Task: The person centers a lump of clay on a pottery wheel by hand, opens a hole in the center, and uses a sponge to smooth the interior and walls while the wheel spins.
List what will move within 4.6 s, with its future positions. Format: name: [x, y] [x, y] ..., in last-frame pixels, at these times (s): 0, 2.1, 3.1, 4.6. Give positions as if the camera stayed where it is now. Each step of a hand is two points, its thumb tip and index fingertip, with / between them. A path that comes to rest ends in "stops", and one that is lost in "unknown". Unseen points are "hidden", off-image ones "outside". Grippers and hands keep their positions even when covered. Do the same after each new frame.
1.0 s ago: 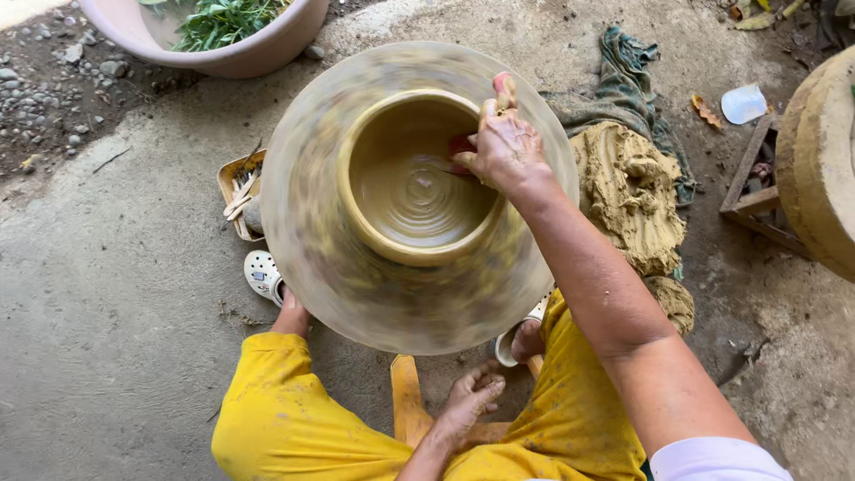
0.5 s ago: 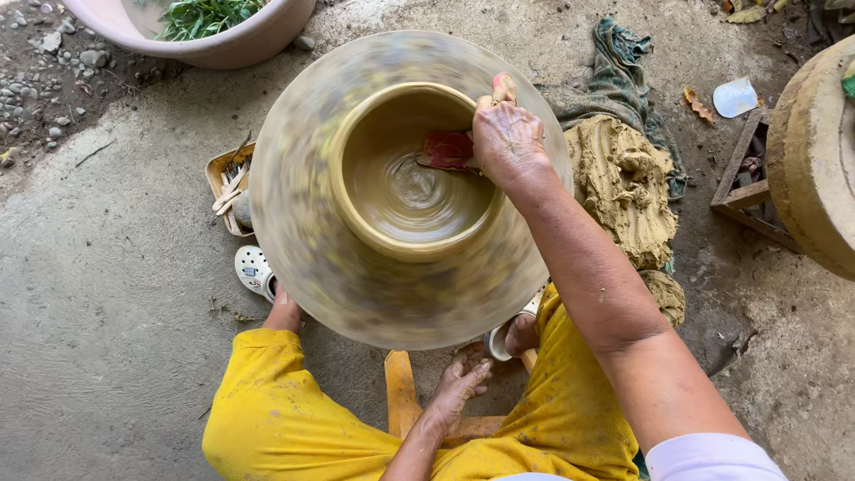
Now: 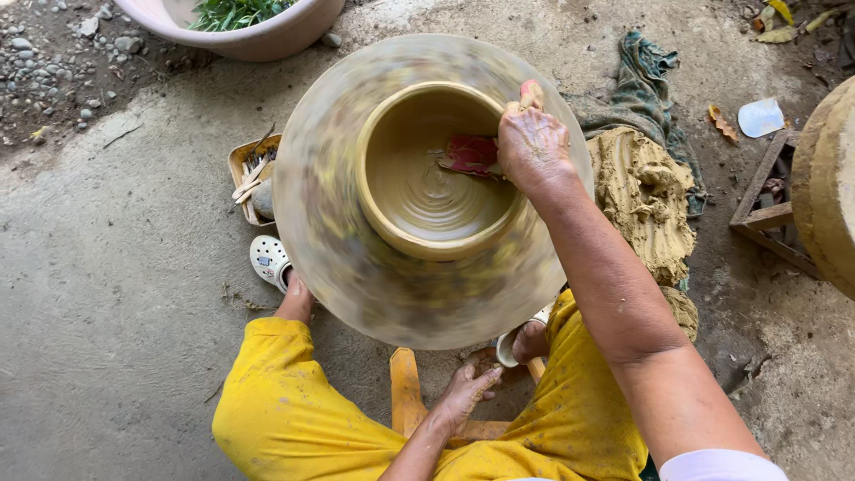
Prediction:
pottery wheel: [432, 194] [412, 169] [412, 169] [429, 189]
red scraper: [470, 154] outside [650, 417] [650, 417]
left hand: [499, 368]/[496, 353] [455, 372]/[448, 346] [465, 409]/[458, 379] [513, 141]/[496, 158]
right hand: [511, 145]/[518, 126] outside/[854, 260] [577, 433]/[604, 413] [534, 184]/[535, 147]

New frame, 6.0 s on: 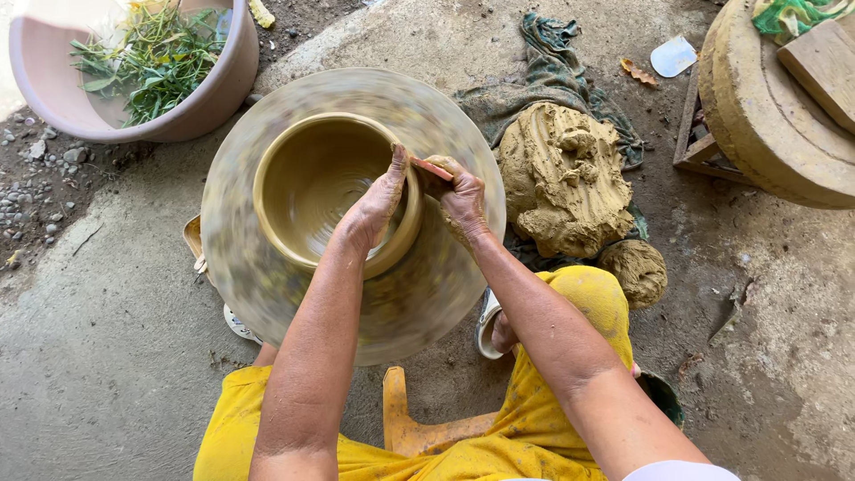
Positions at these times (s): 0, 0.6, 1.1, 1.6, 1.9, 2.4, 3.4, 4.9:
flat wooden pottery rib: [432, 170] [429, 176] [430, 177] [430, 178] [427, 178] [430, 178] [475, 170] [433, 188]
left hand: [399, 149]/[418, 165] [397, 147]/[420, 162] [399, 149]/[420, 163] [398, 151]/[411, 162] [399, 150]/[411, 157] [404, 153]/[420, 163] [195, 199]/[151, 193] [394, 156]/[412, 180]
right hand: [423, 181]/[424, 160] [428, 183]/[422, 164] [430, 180]/[422, 163] [433, 178]/[421, 162] [434, 180]/[421, 161] [418, 183]/[420, 161] [477, 177]/[478, 155] [439, 210]/[420, 185]

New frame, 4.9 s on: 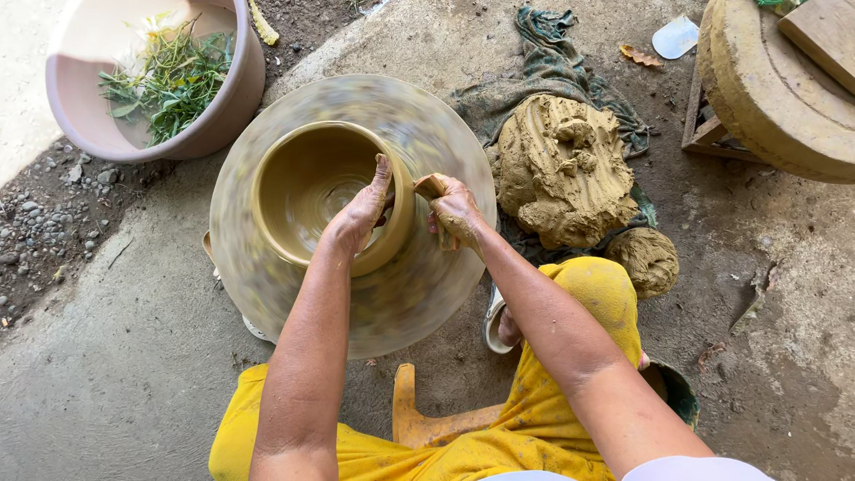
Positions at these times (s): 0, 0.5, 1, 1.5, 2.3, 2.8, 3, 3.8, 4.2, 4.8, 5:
left hand: [383, 158]/[408, 181] [380, 156]/[408, 177] [381, 156]/[403, 173] [377, 157]/[405, 177] [374, 159]/[398, 179] [373, 159]/[402, 180] [372, 155]/[389, 195] [376, 155]/[400, 179] [370, 155]/[389, 172] stops

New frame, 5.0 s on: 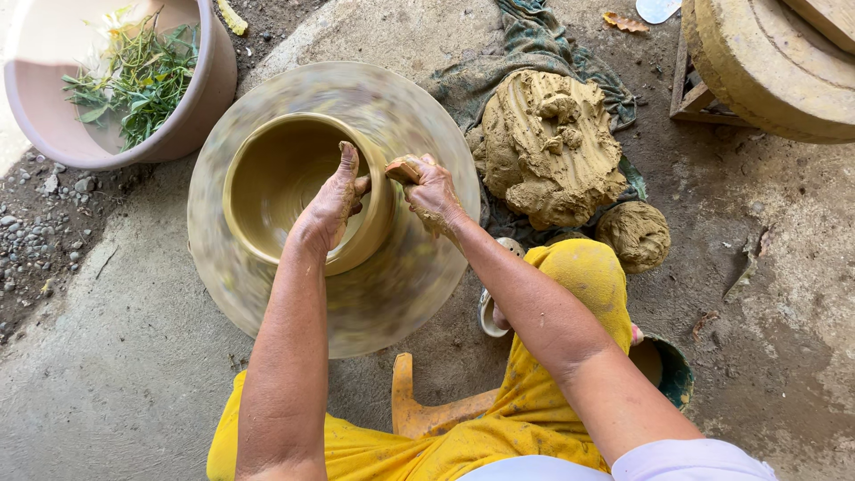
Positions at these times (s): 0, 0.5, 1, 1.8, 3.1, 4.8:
pottery wheel: [334, 208] [333, 210] [334, 209] [323, 215] [323, 229] [331, 202]
flat wooden pottery rib: [402, 171] [401, 172] [403, 171] [626, 80] hidden hidden
left hand: [346, 147]/[370, 163] [344, 147]/[371, 160] [343, 146]/[364, 156] [230, 192]/[191, 164] [290, 316]/[260, 337] [407, 402]/[407, 400]
right hand: [412, 190]/[390, 165] [412, 194]/[389, 165] [413, 192]/[391, 166] [585, 113]/[632, 67] [587, 199]/[594, 198] [510, 173]/[506, 168]

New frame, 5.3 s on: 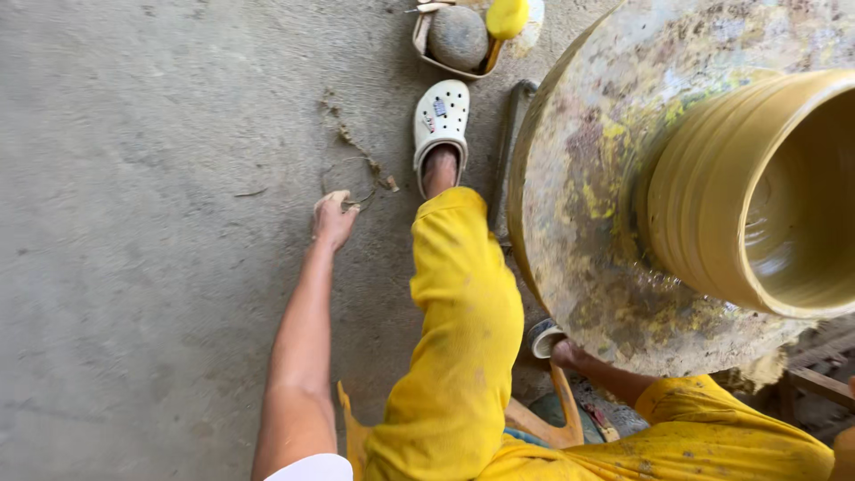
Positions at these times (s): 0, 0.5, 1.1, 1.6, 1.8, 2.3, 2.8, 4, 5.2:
cutting string: [355, 167] [337, 162] [320, 134] [670, 235] [689, 246] outside [824, 47] [620, 226] [517, 350]
left hand: [356, 199]/[342, 179] [305, 148]/[309, 134] [375, 66]/[442, 21] [706, 263]/[736, 262] [650, 190]/[668, 196] [642, 176]/[714, 172] [637, 20]/[666, 5] [556, 196]/[583, 172] [513, 342]/[517, 336]
right hand: outside/[850, 350] outside outside [730, 319]/[686, 307] [823, 366]/[795, 360] outside outside [737, 271]/[739, 227] [629, 427]/[626, 376]

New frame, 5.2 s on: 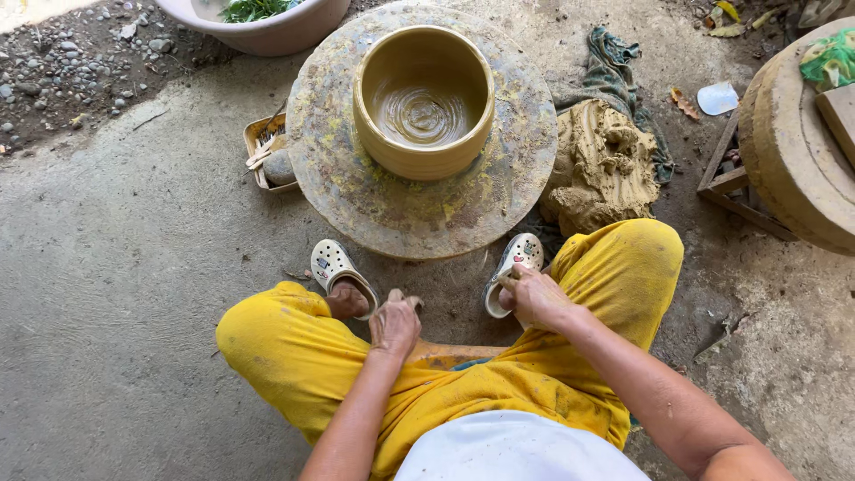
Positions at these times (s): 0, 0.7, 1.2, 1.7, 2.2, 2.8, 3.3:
cutting string: [425, 305] [139, 180] [180, 250] [252, 261] stops
left hand: [405, 296]/[412, 293] [123, 162]/[154, 164] [177, 264]/[169, 244] [217, 228]/[166, 187] [428, 213]/[347, 182] [442, 195]/[365, 167] [437, 194]/[365, 169]
right hand: [520, 301]/[495, 269] [491, 205]/[484, 189] [701, 163]/[704, 159] [683, 95]/[693, 107] [472, 203]/[501, 137] [461, 201]/[488, 138] [459, 200]/[490, 137]

